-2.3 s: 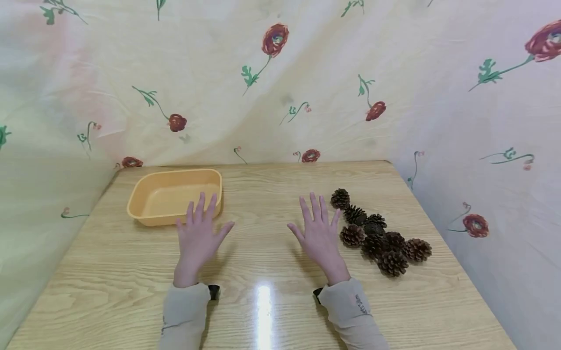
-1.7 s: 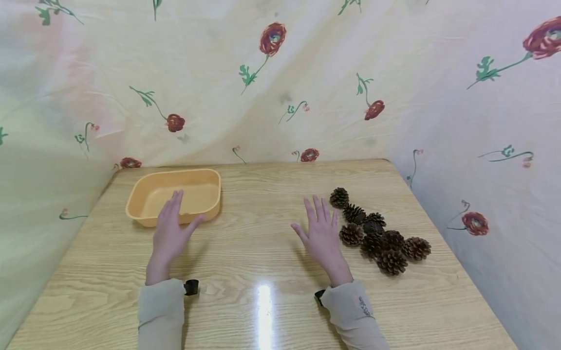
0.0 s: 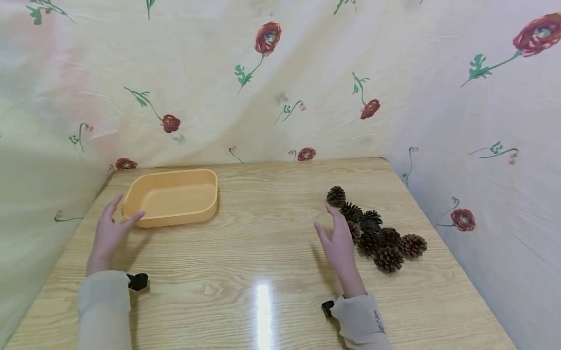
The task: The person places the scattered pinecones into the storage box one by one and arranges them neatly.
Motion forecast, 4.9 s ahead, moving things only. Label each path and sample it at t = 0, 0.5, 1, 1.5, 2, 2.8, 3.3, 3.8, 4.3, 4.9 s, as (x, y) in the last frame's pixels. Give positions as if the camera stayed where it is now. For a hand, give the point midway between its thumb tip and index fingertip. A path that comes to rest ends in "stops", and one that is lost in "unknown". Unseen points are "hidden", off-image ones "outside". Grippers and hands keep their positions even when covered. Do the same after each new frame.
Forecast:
orange plastic storage box: (171, 197) (171, 197) (171, 197) (171, 197) (171, 197) (172, 200) (171, 200) (172, 200) (175, 204) (185, 211)
brown pinecone: (388, 259) (388, 259) (388, 259) (388, 259) (388, 259) (388, 259) (389, 263) (394, 262) (392, 255) (374, 246)
right hand: (330, 214) (341, 217) (359, 222) (380, 232) (396, 241) (402, 258) (406, 260) (410, 258) (408, 251) (389, 242)

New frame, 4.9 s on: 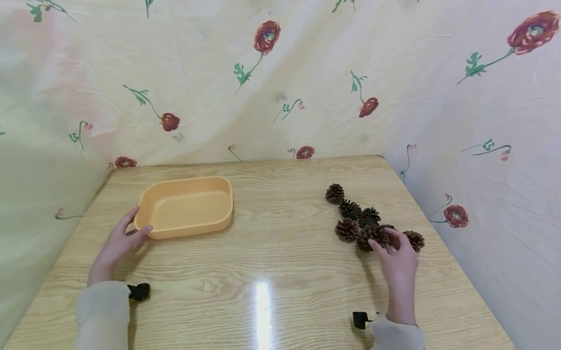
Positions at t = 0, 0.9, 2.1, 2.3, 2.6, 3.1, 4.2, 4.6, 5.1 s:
orange plastic storage box: (185, 207) (204, 218) (238, 229) (241, 230) (247, 231) (256, 233) stops
brown pinecone: (373, 238) (351, 233) (338, 229) (332, 228) (324, 226) (306, 225) (267, 220) (253, 219) (241, 217)
left hand: (153, 216) (173, 226) (208, 236) (211, 238) (218, 240) (226, 241) (225, 234) stops
right hand: (388, 234) (367, 232) (350, 227) (345, 226) (336, 224) (317, 223) (278, 217) (264, 216) (252, 214)

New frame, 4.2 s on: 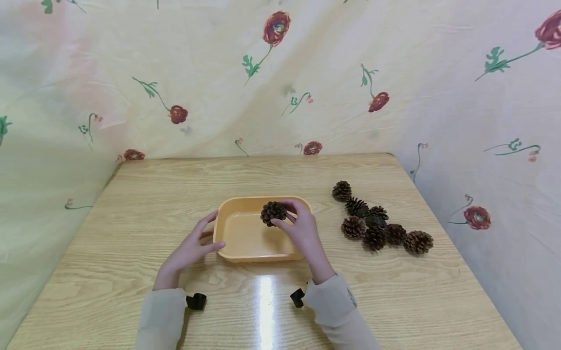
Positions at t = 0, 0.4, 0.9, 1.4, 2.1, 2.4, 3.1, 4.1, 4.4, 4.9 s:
brown pinecone: (273, 214) (259, 212) (247, 211) (241, 211) (236, 214) (236, 216) stops
right hand: (284, 212) (270, 210) (258, 208) (252, 208) (248, 213) (249, 215) (249, 215) (264, 207) (270, 211) (293, 219)

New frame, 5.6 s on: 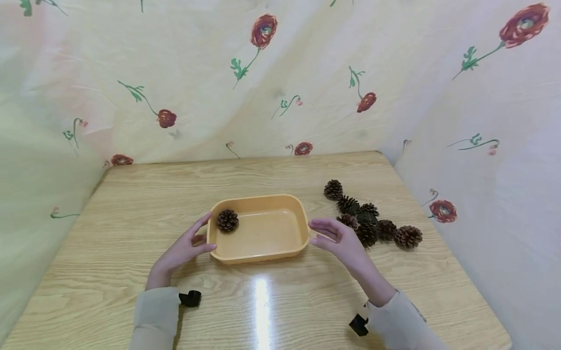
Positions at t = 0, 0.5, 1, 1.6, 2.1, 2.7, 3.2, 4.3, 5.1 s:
brown pinecone: (408, 237) (408, 237) (408, 237) (408, 237) (409, 237) (408, 237) (409, 239) (370, 216) (317, 209)
right hand: (321, 230) (360, 234) (397, 235) (422, 233) (427, 235) (423, 232) (420, 230) (385, 212) (329, 206)

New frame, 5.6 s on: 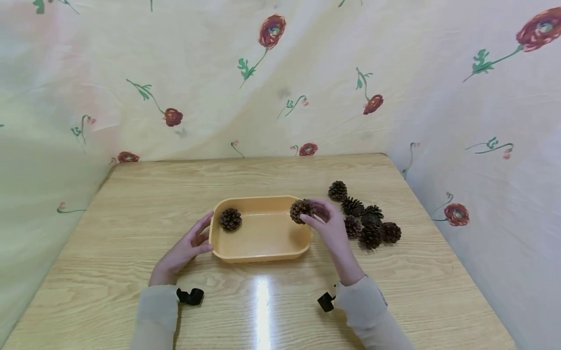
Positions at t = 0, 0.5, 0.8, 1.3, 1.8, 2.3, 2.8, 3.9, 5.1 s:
brown pinecone: (302, 211) (287, 205) (275, 205) (264, 210) (257, 214) (254, 217) (252, 217) stops
right hand: (314, 208) (296, 201) (284, 200) (271, 205) (265, 209) (263, 212) (261, 213) (274, 204) (312, 210)

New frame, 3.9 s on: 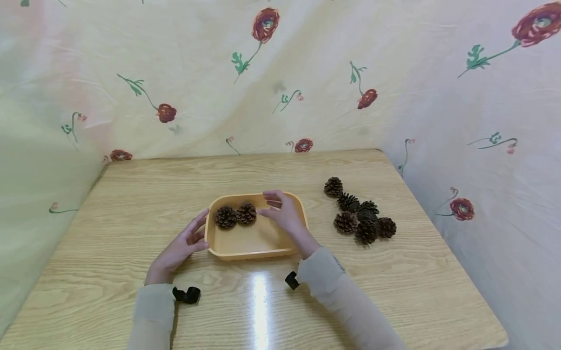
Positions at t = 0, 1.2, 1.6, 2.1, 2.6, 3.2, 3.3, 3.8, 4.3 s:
right hand: (269, 201) (308, 207) (324, 209) (347, 212) (377, 216) (396, 219) (398, 220) (401, 226) (398, 228)

